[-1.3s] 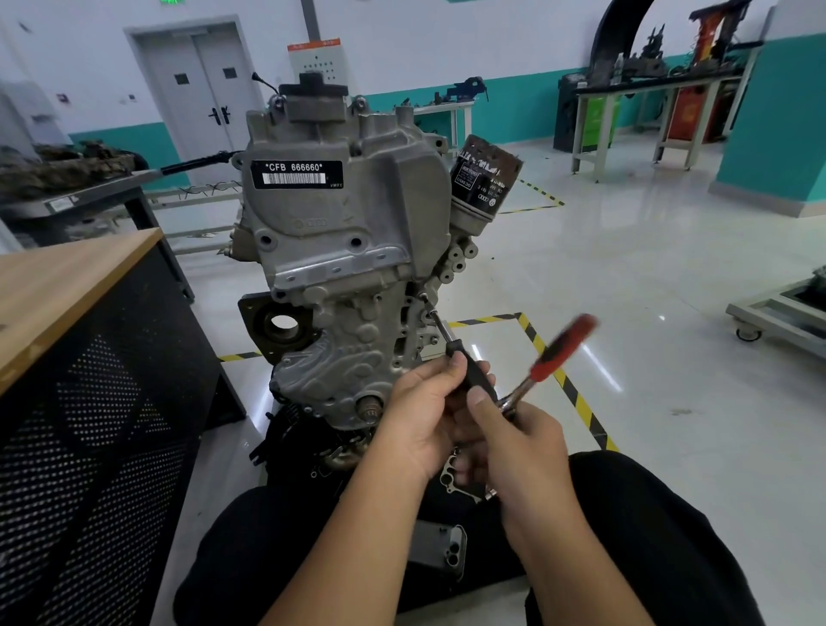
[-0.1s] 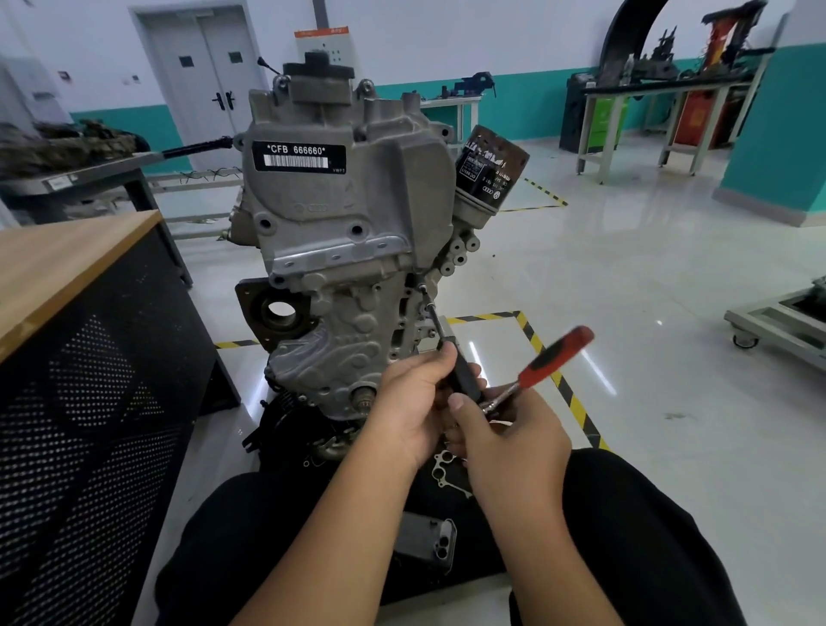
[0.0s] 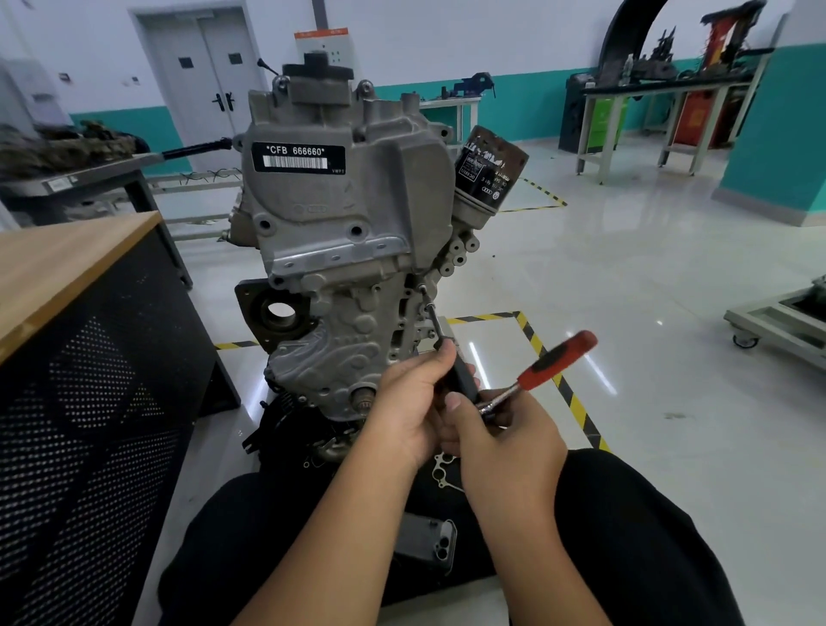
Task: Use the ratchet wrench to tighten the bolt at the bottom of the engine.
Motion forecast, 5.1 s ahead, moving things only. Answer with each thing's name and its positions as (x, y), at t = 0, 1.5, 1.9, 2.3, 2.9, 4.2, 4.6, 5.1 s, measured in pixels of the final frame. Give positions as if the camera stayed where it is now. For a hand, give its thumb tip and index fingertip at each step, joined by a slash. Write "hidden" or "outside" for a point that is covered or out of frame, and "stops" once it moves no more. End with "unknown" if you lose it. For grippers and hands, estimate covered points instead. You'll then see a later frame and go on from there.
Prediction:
red-handled ratchet wrench: (532, 377) (518, 411) (534, 413) (543, 381) (531, 378) (549, 372) (550, 351) (559, 381)
left hand: (458, 344)/(470, 365) (447, 359)/(469, 364) (458, 362)/(482, 365) (468, 364)/(478, 379) (472, 360)/(478, 368) (477, 356)/(493, 376) (472, 353)/(497, 367) (475, 353)/(490, 364)
right hand: (453, 398)/(468, 397) (445, 395)/(434, 400) (487, 375)/(467, 370) (461, 405)/(479, 397) (464, 409)/(477, 393) (475, 398)/(483, 402) (484, 387)/(495, 397) (495, 378)/(474, 404)

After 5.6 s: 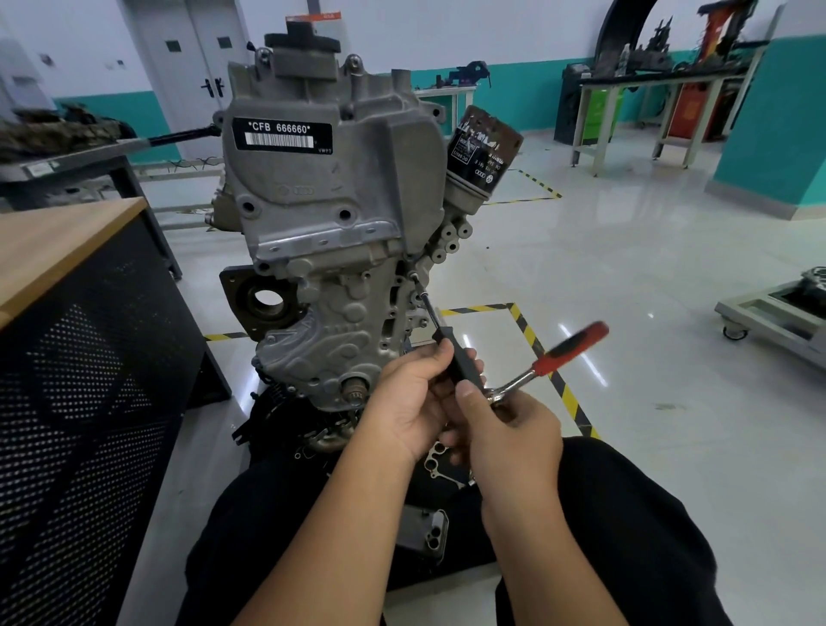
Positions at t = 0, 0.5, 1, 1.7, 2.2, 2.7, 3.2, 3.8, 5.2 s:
red-handled ratchet wrench: (543, 365) (532, 355) (549, 372) (500, 367) (525, 365) (488, 389) (549, 371) (499, 371) (466, 397)
right hand: (463, 379)/(461, 397) (462, 379)/(482, 395) (488, 366)/(477, 397) (448, 395)/(470, 395) (450, 389)/(466, 381) (491, 358)/(465, 358) (481, 359)/(472, 366) (456, 377)/(476, 366) (462, 374)/(449, 357)

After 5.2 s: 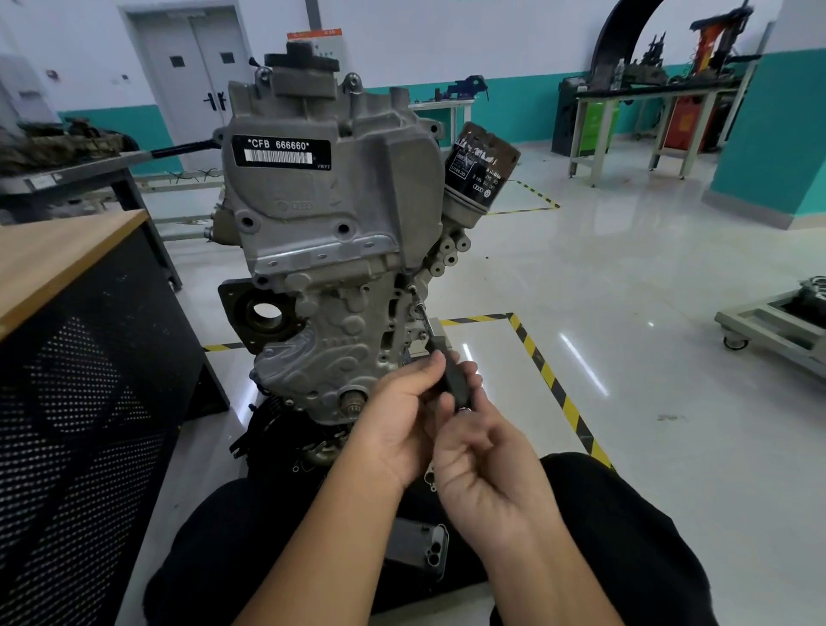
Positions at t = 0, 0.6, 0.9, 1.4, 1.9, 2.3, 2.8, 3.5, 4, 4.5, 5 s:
red-handled ratchet wrench: (465, 412) (467, 412) (490, 384) (466, 416) (479, 409) (526, 417) (531, 400) (519, 412) (462, 421) (541, 390) (528, 364)
left hand: (450, 357)/(467, 364) (434, 355)/(467, 364) (440, 356)/(459, 367) (451, 360)/(465, 366) (451, 369)/(472, 371) (454, 366)/(470, 371) (451, 373)/(469, 371) (444, 374)/(460, 375) (453, 368)/(466, 377) (460, 366)/(471, 377) (471, 348)/(474, 372)
right hand: (461, 388)/(448, 371) (466, 378)/(446, 366) (450, 395)/(459, 400) (458, 388)/(449, 375) (479, 379)/(455, 372) (464, 386)/(450, 385) (457, 389)/(446, 396) (456, 403)/(443, 404) (464, 398)/(440, 397) (464, 396)/(461, 393) (460, 396)/(476, 400)

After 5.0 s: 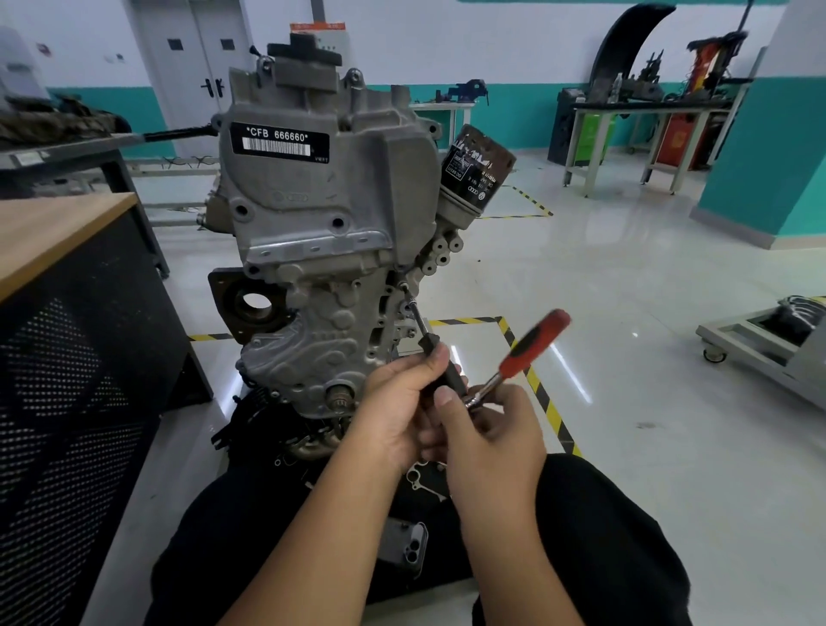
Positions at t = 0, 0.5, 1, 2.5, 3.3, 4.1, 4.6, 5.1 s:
red-handled ratchet wrench: (512, 365) (465, 408) (510, 406) (466, 408) (505, 413) (514, 409) (473, 412) (527, 372)
left hand: (458, 348)/(460, 371) (445, 350)/(463, 355) (437, 350)/(457, 362) (434, 362)/(456, 365) (437, 354)/(451, 361) (439, 355)/(455, 356) (444, 361)/(463, 361) (444, 355)/(466, 360)
right hand: (445, 394)/(461, 398) (469, 380)/(447, 378) (448, 385)/(436, 388) (468, 379)/(446, 369) (443, 402)/(432, 407) (470, 382)/(448, 398) (478, 383)/(446, 397) (454, 397)/(463, 409)

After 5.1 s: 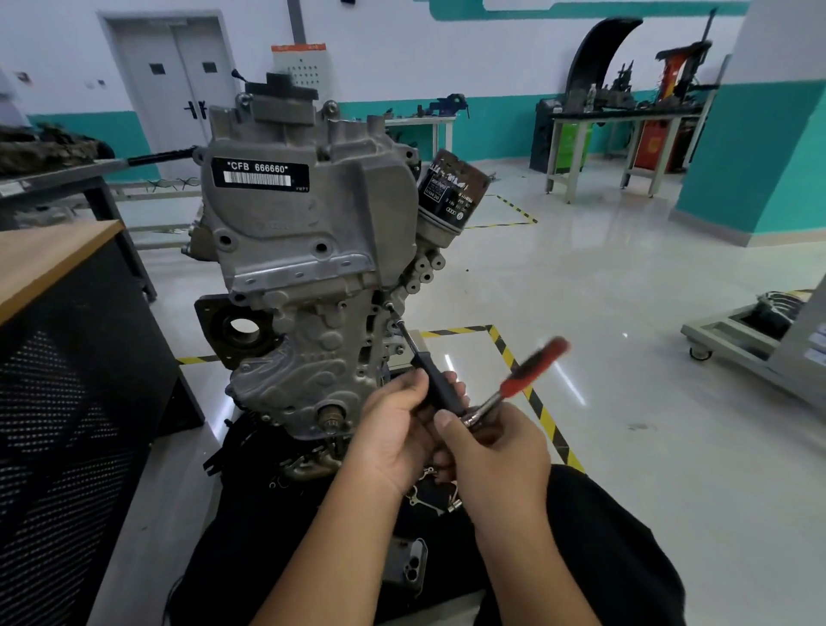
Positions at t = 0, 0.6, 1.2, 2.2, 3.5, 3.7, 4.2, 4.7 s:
red-handled ratchet wrench: (511, 386) (499, 424) (489, 387) (454, 388) (485, 367) (513, 403) (455, 375) (430, 377)
black-handled socket driver extension: (432, 376) (430, 380) (426, 379) (423, 373) (426, 372) (423, 375) (425, 373) (410, 365)
left hand: (430, 373)/(453, 376) (429, 377)/(432, 370) (427, 369)/(439, 375) (441, 379)/(449, 388) (437, 359)/(449, 373) (428, 372)/(440, 376) (433, 368)/(441, 372) (434, 362)/(441, 368)
right hand: (442, 414)/(451, 426) (457, 401)/(438, 426) (436, 410)/(451, 425) (425, 413)/(444, 418) (431, 405)/(446, 417) (436, 404)/(435, 428) (422, 415)/(440, 413) (416, 409)/(437, 410)

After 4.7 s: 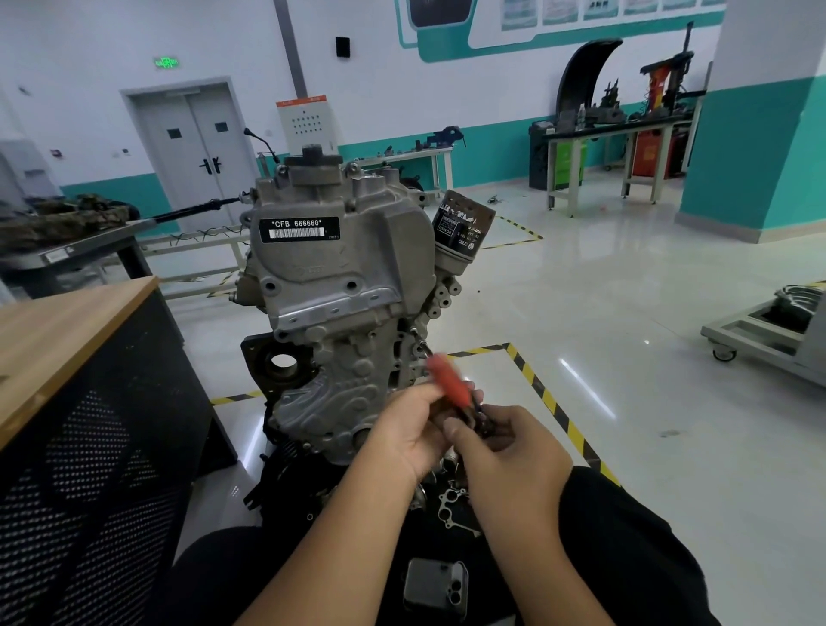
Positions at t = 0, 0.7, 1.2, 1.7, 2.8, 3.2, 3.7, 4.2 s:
red-handled ratchet wrench: (458, 392) (498, 389) (487, 394) (517, 385) (512, 386) (430, 415) (535, 380) (537, 406)
black-handled socket driver extension: (439, 382) (453, 391) (453, 393) (450, 390) (458, 391) (456, 382) (459, 388) (457, 392)
right hand: (449, 421)/(468, 421) (455, 426)/(472, 431) (451, 427)/(465, 432) (465, 409)/(468, 424) (465, 426)/(470, 418) (451, 420)/(459, 419) (473, 412)/(475, 444) (477, 407)/(474, 441)

